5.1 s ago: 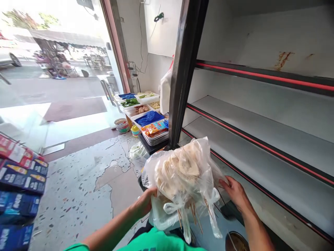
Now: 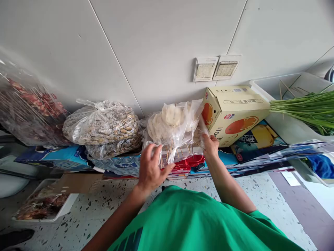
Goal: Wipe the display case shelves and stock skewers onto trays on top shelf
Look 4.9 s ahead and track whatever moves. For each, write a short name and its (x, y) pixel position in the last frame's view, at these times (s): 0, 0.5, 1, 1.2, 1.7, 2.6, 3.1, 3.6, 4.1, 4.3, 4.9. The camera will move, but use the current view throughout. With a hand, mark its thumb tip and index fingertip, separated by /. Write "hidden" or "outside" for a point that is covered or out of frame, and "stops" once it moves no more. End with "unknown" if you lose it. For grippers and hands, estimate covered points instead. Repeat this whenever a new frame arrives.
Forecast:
knotted plastic bag of pale skewered slices: (171, 127) (172, 123) (167, 121) (166, 121) (169, 121) (169, 120) (170, 122) (168, 124) stops
left hand: (170, 160)/(161, 144) (178, 143)/(173, 130) (173, 132)/(173, 129) (174, 132)/(173, 129) (179, 131)/(183, 130) (180, 126)/(182, 127) (173, 118)/(173, 114) (173, 112)/(172, 115) (166, 129)/(170, 124) (174, 134)/(179, 120) (178, 127)/(177, 127)

